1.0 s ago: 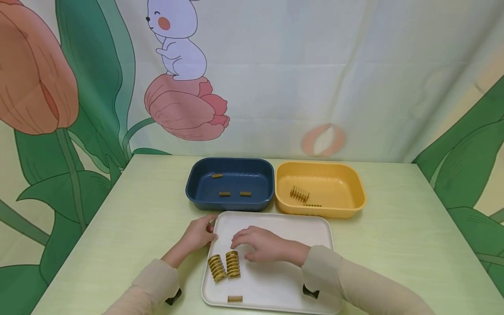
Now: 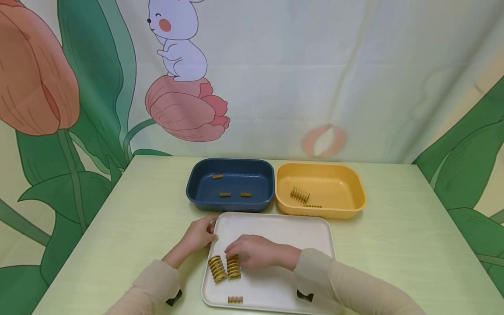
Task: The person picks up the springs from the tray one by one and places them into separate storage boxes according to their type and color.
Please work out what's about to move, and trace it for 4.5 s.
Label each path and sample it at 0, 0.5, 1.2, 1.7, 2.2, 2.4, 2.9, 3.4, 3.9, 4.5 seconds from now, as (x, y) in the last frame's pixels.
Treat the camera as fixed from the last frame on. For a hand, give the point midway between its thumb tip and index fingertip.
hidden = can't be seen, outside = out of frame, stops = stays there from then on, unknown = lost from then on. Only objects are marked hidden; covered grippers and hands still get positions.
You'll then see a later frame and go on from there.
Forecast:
large yellow spring: (233, 265) (233, 265) (234, 266) (239, 267) (245, 268) (246, 267) (248, 265) (250, 262) (251, 256) (256, 248)
right hand: (231, 249) (231, 250) (231, 250) (236, 252) (242, 253) (244, 253) (245, 252) (246, 250) (248, 246) (252, 238)

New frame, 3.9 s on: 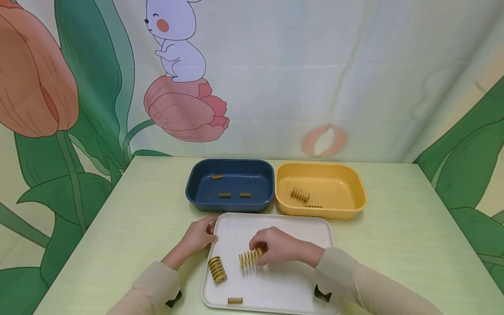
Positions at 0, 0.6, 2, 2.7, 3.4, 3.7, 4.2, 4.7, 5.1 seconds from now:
large yellow spring: (251, 257) (256, 249) (268, 229) (276, 217) (285, 206) (288, 202) (293, 196) (297, 192) (301, 190)
right hand: (248, 246) (252, 239) (262, 222) (269, 212) (276, 203) (280, 199) (282, 195) (286, 191) (290, 188)

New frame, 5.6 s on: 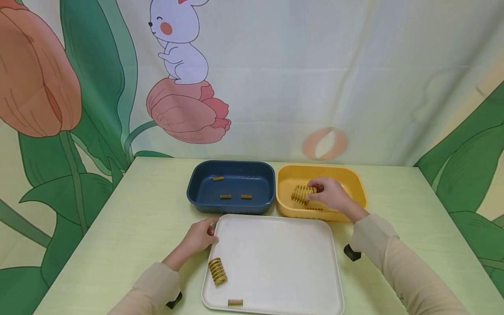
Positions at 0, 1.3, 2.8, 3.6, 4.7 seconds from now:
large yellow spring: (306, 191) (316, 190) stops
right hand: (295, 187) (305, 186) (308, 187) stops

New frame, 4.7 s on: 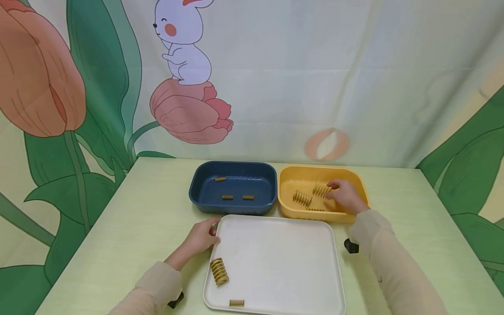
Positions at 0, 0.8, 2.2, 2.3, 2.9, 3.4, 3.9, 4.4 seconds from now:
right hand: (312, 187) (314, 186) (307, 184) (306, 185) (297, 188) (292, 192) (286, 197) (282, 202)

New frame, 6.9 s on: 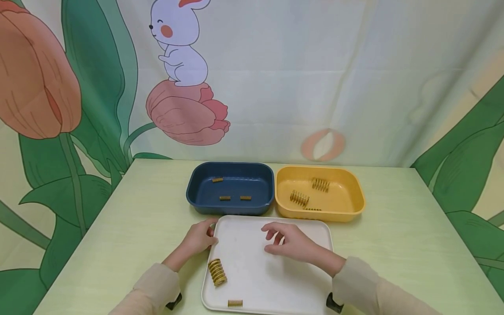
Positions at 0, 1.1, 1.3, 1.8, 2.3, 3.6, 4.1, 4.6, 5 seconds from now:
right hand: (256, 231) (247, 242) (245, 245) (238, 250) (234, 253) (222, 257) (218, 258) stops

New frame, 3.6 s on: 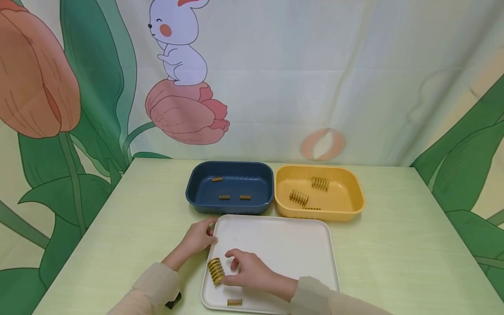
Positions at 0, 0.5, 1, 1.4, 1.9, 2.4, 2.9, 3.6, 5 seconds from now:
large yellow spring: (217, 271) (217, 271) (216, 271) (216, 271) (217, 271) (219, 269) (219, 270) (219, 272) (230, 255)
right hand: (222, 256) (217, 257) (216, 259) (215, 258) (214, 257) (218, 258) (219, 258) (220, 260) (231, 245)

